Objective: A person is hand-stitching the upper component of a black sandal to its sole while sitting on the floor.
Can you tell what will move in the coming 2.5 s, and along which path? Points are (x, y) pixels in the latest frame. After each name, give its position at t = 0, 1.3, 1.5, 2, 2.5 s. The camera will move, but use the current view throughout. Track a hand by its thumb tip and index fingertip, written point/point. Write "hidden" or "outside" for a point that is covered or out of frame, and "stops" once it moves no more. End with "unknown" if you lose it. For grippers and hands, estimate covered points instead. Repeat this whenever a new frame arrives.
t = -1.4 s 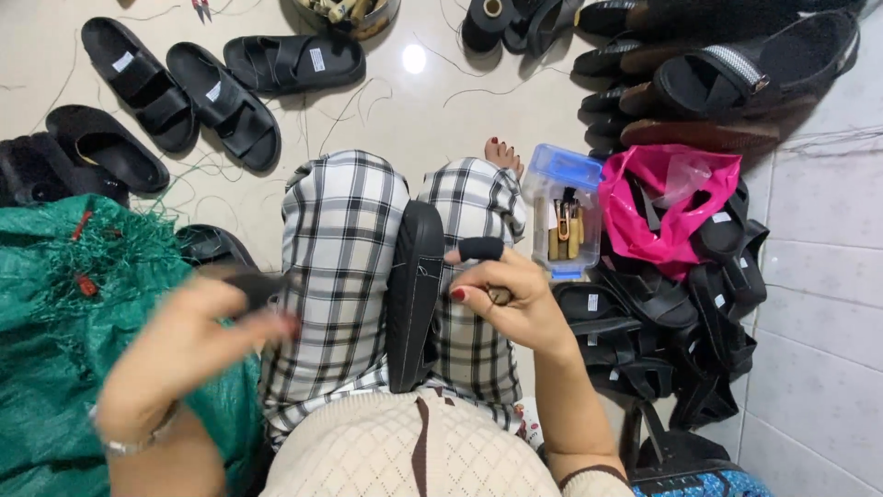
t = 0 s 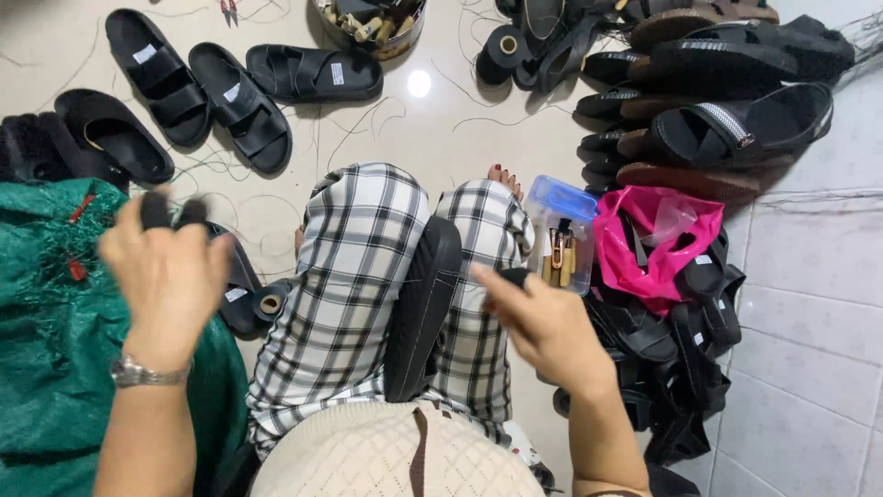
stitching awl: (486, 289) (472, 281) stops
left hand: (236, 248)/(206, 229) (427, 326)/(427, 247) (425, 327)/(430, 244) (425, 327)/(431, 241) (435, 322)/(422, 256)

